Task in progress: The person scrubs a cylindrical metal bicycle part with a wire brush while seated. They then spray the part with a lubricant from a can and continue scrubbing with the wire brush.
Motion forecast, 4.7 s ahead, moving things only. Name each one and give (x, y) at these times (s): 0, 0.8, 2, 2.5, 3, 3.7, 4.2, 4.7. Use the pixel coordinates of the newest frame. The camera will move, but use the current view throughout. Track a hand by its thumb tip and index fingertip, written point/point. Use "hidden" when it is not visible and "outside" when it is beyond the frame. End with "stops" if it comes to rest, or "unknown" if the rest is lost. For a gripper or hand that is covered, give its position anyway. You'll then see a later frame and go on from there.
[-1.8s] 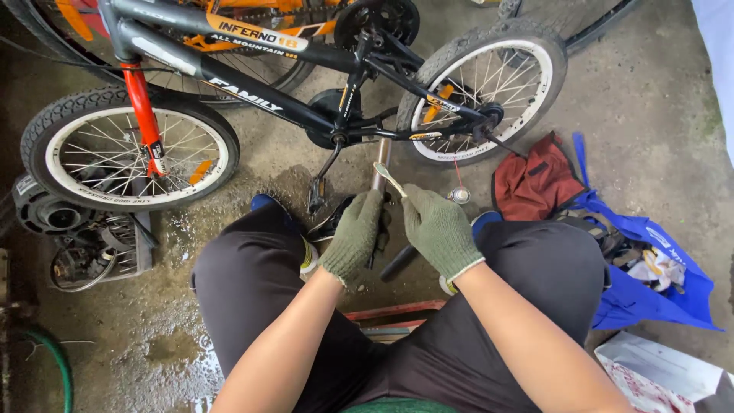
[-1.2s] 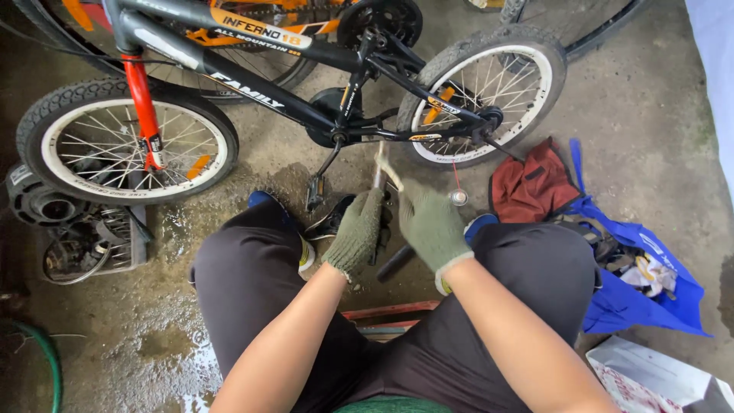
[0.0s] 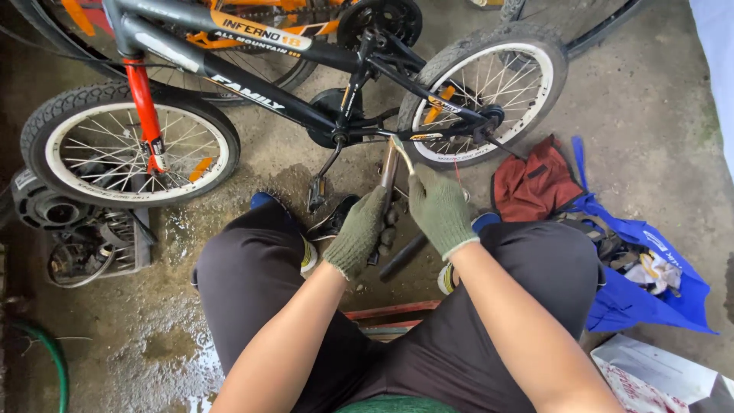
small wire brush: (406, 158) (415, 156) (403, 166) (401, 161) (396, 173) (405, 162) (407, 164) (397, 178)
left hand: (373, 188)/(392, 208) (393, 195)/(392, 200) (387, 190)/(384, 195) (384, 190)/(384, 196) (387, 195)/(384, 196) (388, 193)/(377, 194) (385, 192)/(372, 189) (381, 197)/(369, 192)
right hand: (416, 174)/(413, 174) (420, 173)/(423, 171) (411, 183)/(410, 174) (410, 177)/(413, 170) (407, 189)/(409, 179) (415, 178)/(415, 167) (414, 177)/(417, 178) (412, 197)/(411, 190)

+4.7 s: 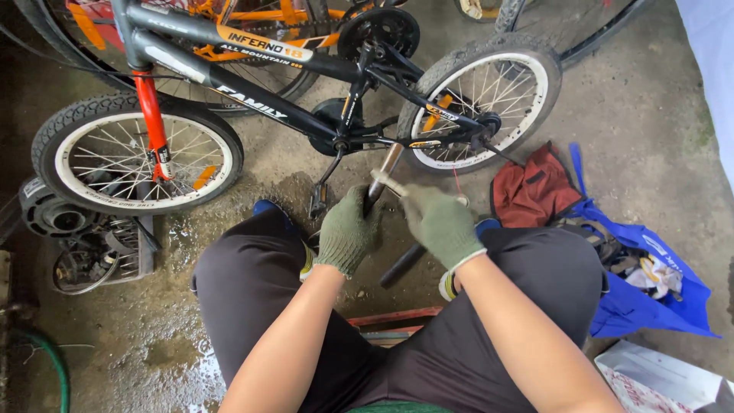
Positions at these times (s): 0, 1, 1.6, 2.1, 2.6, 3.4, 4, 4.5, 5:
small wire brush: (395, 186) (411, 168) (392, 194) (407, 175) (407, 171) (413, 166) (408, 167) (410, 163) (402, 177)
right hand: (409, 204)/(409, 197) (417, 185)/(421, 190) (399, 212)/(406, 215) (412, 199)/(419, 198) (412, 188)/(415, 191) (418, 184)/(423, 188) (417, 185)/(417, 187) (417, 177)/(419, 182) (411, 201)/(414, 189)

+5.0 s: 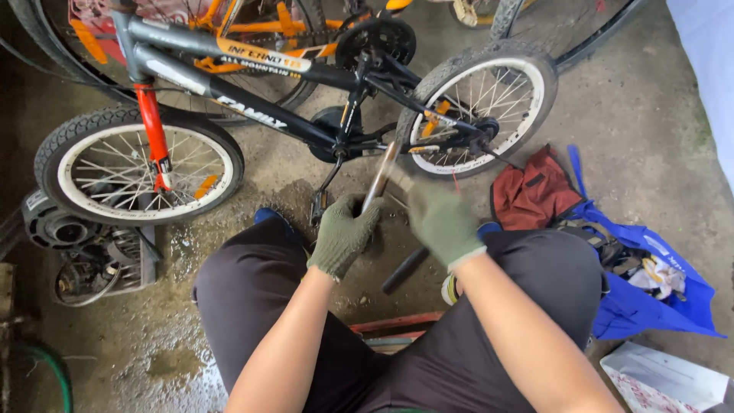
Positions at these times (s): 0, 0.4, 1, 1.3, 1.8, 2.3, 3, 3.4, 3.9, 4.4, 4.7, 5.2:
cylindrical metal seat post: (375, 190) (382, 194) (380, 196) (372, 189) (369, 195) (380, 200) (378, 198) (369, 197) (396, 200) (381, 195) (375, 191) (382, 192)
small wire brush: (401, 179) (410, 160) (404, 166) (410, 165) (391, 190) (406, 161) (400, 171) (386, 196) (414, 152) (422, 155) (430, 154) (417, 157)
left hand: (382, 200)/(374, 210) (381, 202)/(384, 216) (386, 211)/(388, 224) (376, 205)/(377, 213) (384, 219)/(383, 215) (392, 231)/(382, 224) (388, 227)/(371, 234) (380, 224)/(356, 240) (403, 231)/(380, 247) (388, 225)/(388, 216) (390, 221)/(378, 207) (383, 207)/(386, 220)
right hand: (411, 203)/(414, 191) (422, 175)/(422, 167) (413, 181)/(416, 177) (421, 179)/(424, 165) (409, 201)/(407, 195) (418, 177)/(419, 170) (405, 189)/(407, 183) (397, 212)/(395, 208) (424, 172)/(426, 163) (428, 176)/(432, 169) (434, 173)/(438, 161) (428, 175)/(428, 164)

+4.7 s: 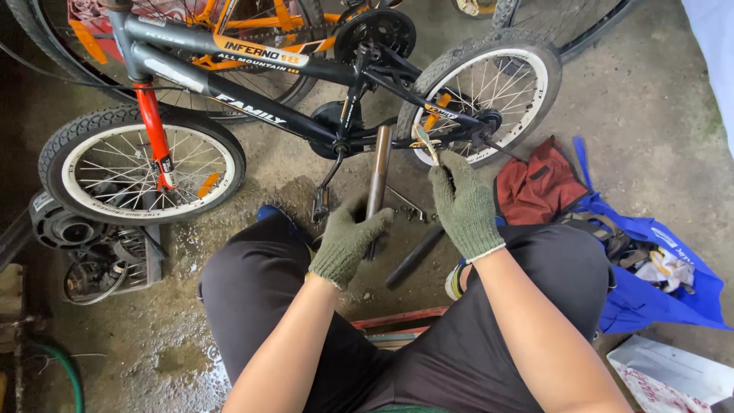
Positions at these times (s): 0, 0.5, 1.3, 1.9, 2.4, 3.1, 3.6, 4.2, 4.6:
small wire brush: (431, 149) (419, 152) (404, 177) (400, 192) (405, 179) (392, 192) (415, 161) (401, 179) (415, 155)
left hand: (391, 217)/(379, 203) (385, 204)/(388, 216) (386, 218)/(378, 216) (378, 218)/(372, 216) (385, 219)/(380, 215) (391, 218)/(382, 212) (399, 222)/(385, 214) (386, 211)/(379, 213) (390, 224)/(387, 214)
right hand: (436, 168)/(439, 156) (431, 170)/(430, 159) (414, 195)/(416, 187) (417, 205)/(422, 214) (405, 197)/(418, 194) (405, 206)/(405, 196) (416, 170)/(426, 178) (416, 192)/(414, 181) (428, 171)/(427, 159)

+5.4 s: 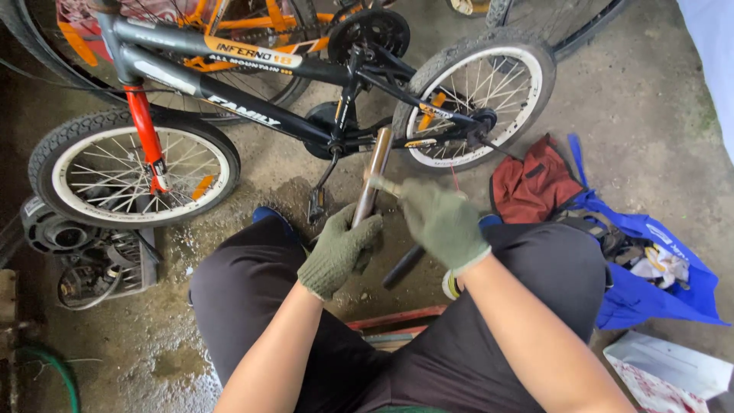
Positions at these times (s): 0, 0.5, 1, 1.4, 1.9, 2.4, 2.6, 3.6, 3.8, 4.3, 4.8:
cylindrical metal seat post: (369, 189) (385, 194) (368, 190) (373, 190) (376, 194) (371, 193) (377, 193) (367, 192) (375, 193) (386, 192) (367, 180)
small wire brush: (391, 188) (410, 149) (383, 194) (393, 191) (402, 164) (393, 189) (401, 167) (389, 183) (400, 155) (422, 146) (421, 149)
left hand: (383, 221)/(376, 222) (394, 226)/(385, 216) (377, 217)/(376, 219) (375, 214)/(377, 218) (381, 219)/(378, 223) (377, 223)/(371, 227) (380, 222)/(376, 227) (370, 223)/(371, 230) (372, 225)/(378, 231) (380, 226)/(386, 236) (383, 212)/(376, 206)
right hand: (403, 200)/(404, 188) (422, 170)/(420, 160) (398, 204)/(394, 198) (405, 203)/(405, 195) (410, 186)/(411, 176) (404, 196)/(403, 196) (409, 190)/(407, 182) (397, 198)/(400, 198) (406, 173)/(407, 156) (424, 167)/(426, 156) (425, 171)/(425, 158)

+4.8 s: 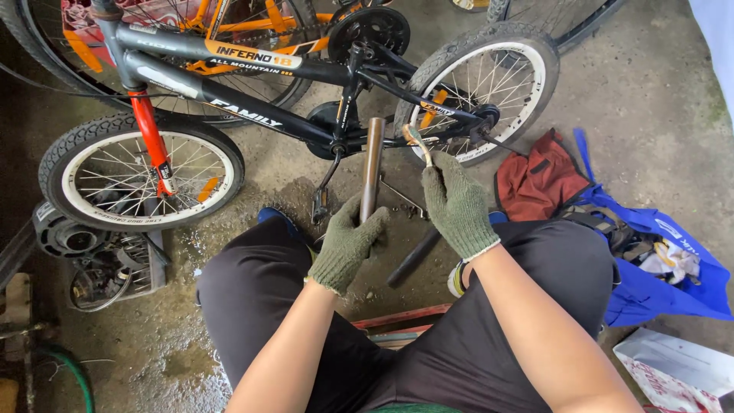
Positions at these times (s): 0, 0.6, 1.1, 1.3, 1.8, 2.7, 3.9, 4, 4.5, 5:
cylindrical metal seat post: (370, 180) (370, 189) (371, 192) (377, 194) (372, 193) (383, 197) (379, 196) (381, 195) (385, 191) (387, 189)
small wire brush: (423, 148) (403, 166) (394, 189) (405, 167) (397, 174) (399, 179) (411, 160) (410, 172) (418, 154) (426, 160)
left hand: (387, 212)/(379, 206) (382, 217)/(373, 223) (379, 228)/(371, 229) (386, 232)/(376, 233) (381, 234)/(372, 232) (400, 235)/(388, 231) (385, 221)/(374, 229) (384, 224)/(370, 230) (393, 210)/(380, 224) (388, 216)/(374, 215)
right hand: (428, 170)/(427, 157) (414, 176)/(414, 169) (414, 199)/(406, 189) (415, 176)/(416, 179) (414, 186)/(407, 176) (417, 197)/(417, 181) (418, 176)/(430, 175) (421, 188)/(426, 177) (422, 175)/(426, 167) (426, 183)/(426, 171)

